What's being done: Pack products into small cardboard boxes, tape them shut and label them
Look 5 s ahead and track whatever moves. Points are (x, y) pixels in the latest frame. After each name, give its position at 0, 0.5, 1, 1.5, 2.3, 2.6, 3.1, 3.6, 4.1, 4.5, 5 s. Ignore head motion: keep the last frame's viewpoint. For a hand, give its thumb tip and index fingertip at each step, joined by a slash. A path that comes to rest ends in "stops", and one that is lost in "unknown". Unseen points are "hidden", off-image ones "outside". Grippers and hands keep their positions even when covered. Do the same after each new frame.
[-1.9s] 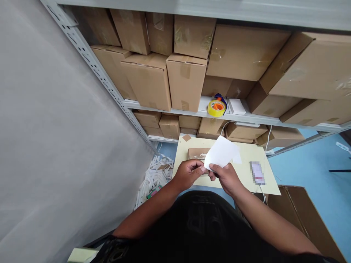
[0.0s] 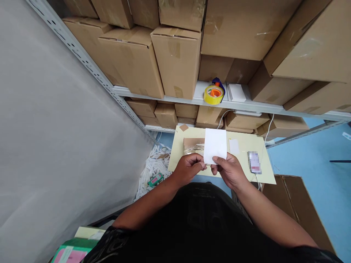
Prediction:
white shipping label: (215, 146) (216, 148) (211, 148) (193, 152) (196, 152) (192, 154) (191, 149) (197, 145) (205, 150) stops
left hand: (205, 164)/(204, 167) (205, 165)/(204, 169) (203, 165)/(201, 168) (198, 159)/(197, 163) (142, 171)/(143, 173) (147, 161)/(149, 160) (192, 165)/(188, 157) (195, 156)/(192, 160) (192, 154)/(189, 156) (192, 150)/(190, 153) (187, 152)/(181, 145)
right hand: (214, 157)/(214, 160) (213, 158)/(213, 162) (210, 158)/(210, 162) (202, 160)/(203, 158) (202, 147)/(201, 151) (199, 148)/(199, 152) (197, 147)/(197, 151) (202, 147)/(203, 151) (215, 150)/(215, 154) (214, 150)/(214, 155) (216, 153)/(220, 149)

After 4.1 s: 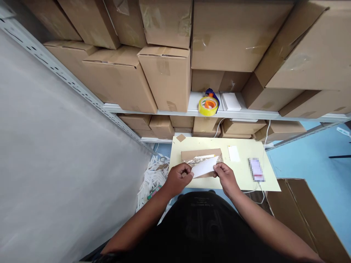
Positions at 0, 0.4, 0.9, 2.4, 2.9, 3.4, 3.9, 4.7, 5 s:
white shipping label: (205, 167) (203, 162) (202, 163) (303, 177) outside outside hidden hidden hidden
small taped cardboard box: (202, 161) (202, 161) (201, 163) (301, 180) outside outside outside hidden hidden
left hand: (192, 173)/(189, 175) (192, 164)/(190, 168) (186, 166)/(180, 159) (267, 175)/(260, 158) outside outside/(350, 190) (332, 181)/(322, 180) (240, 221)/(235, 212) (181, 253)/(182, 240)
right hand: (215, 165)/(215, 169) (214, 163)/(215, 168) (217, 165)/(221, 160) (349, 215)/(315, 195) outside outside outside (312, 209)/(293, 202) (255, 211)/(243, 204)

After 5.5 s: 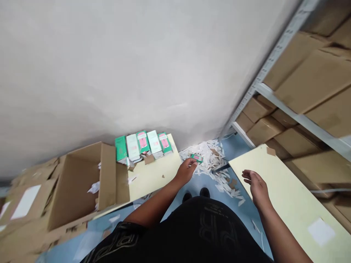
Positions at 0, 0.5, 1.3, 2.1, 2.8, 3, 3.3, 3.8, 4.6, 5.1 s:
green and pink product box: (121, 148) (121, 148) (121, 148) (121, 148) (112, 151) (124, 156) (139, 161) (192, 163) (279, 185) (286, 180)
left hand: (196, 163)/(197, 162) (171, 170)/(168, 167) (129, 161)/(123, 153) (128, 156)/(120, 153) (103, 164)/(108, 160) (115, 171)/(120, 163) (126, 174)/(132, 167) (184, 186)/(181, 156) (287, 199)/(286, 178) (275, 184)/(286, 173)
right hand: (251, 172)/(244, 172) (210, 151)/(207, 155) (183, 166)/(185, 168) (181, 168)/(183, 172) (153, 159)/(156, 161) (133, 151)/(136, 153) (152, 144)/(154, 144) (210, 160)/(204, 160) (280, 194)/(273, 188) (272, 186)/(281, 181)

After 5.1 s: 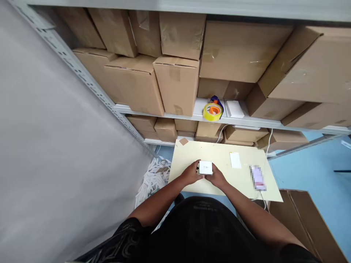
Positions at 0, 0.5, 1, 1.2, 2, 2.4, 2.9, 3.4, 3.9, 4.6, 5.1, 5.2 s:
green and pink product box: (205, 169) (209, 169) (212, 166) (212, 166) (213, 167) (212, 168) (213, 168) (210, 167) (219, 169) stops
white bottle with metal lid: hidden hidden hidden hidden (213, 167) (213, 167) (215, 167) (216, 154) (238, 160) (236, 162) (220, 168) (217, 171)
left hand: (204, 177)/(202, 160) (206, 174)/(209, 165) (208, 157)/(209, 153) (210, 165)/(210, 162) (205, 167)/(207, 160) (215, 174)/(209, 165) (214, 174)/(211, 165) (208, 156)/(209, 146) (229, 153)/(225, 139) (244, 163)/(230, 152) unknown
right hand: (206, 176)/(206, 163) (210, 177)/(211, 163) (212, 173)/(214, 160) (210, 169)/(214, 158) (220, 172)/(219, 162) (214, 177)/(215, 163) (212, 175)/(215, 163) (218, 173)/(221, 158) (245, 161)/(232, 163) (245, 173)/(233, 168) (225, 187)/(222, 171) (223, 187)/(215, 176)

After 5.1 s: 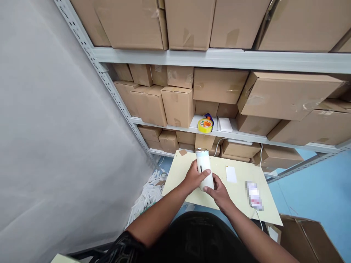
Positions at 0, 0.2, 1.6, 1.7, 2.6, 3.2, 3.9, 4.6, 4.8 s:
white bottle with metal lid: (205, 169) (201, 171) (206, 174) (210, 174) (207, 176) (207, 175) hidden hidden hidden
right hand: (206, 186)/(207, 174) (205, 185)/(201, 178) (209, 159)/(212, 155) (215, 160)/(217, 157) (204, 179)/(208, 170) (213, 185)/(212, 174) (210, 183)/(211, 178) (209, 182)/(209, 184) (209, 183)/(209, 186)

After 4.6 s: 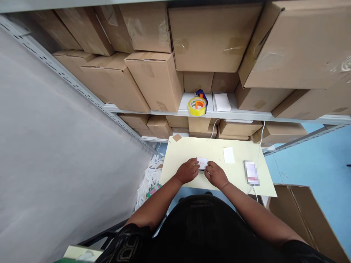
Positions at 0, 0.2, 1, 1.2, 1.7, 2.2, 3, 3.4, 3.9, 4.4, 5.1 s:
green and pink product box: (202, 164) (202, 164) (201, 165) (200, 165) (180, 148) (177, 143) stops
tape dispenser with yellow tape: (197, 104) (197, 104) (197, 104) (197, 104) (197, 104) (197, 104) (217, 149) (222, 172) (228, 174) (228, 174) hidden
left hand: (198, 171)/(201, 169) (199, 172)/(203, 171) (198, 175)/(194, 161) (197, 175)/(195, 163) (176, 153)/(176, 145) (167, 155)/(167, 149) (170, 165)/(173, 163) (182, 173)/(184, 171) (192, 191)/(193, 188) (170, 246)/(171, 237) outside
right hand: (206, 170)/(205, 172) (205, 171)/(205, 173) (206, 175)/(207, 166) (203, 175)/(202, 163) (180, 157)/(183, 147) (192, 129)/(194, 128) (222, 152)/(224, 153) (227, 173)/(227, 172) (233, 178)/(231, 172) (207, 184)/(207, 179) outside/(154, 254)

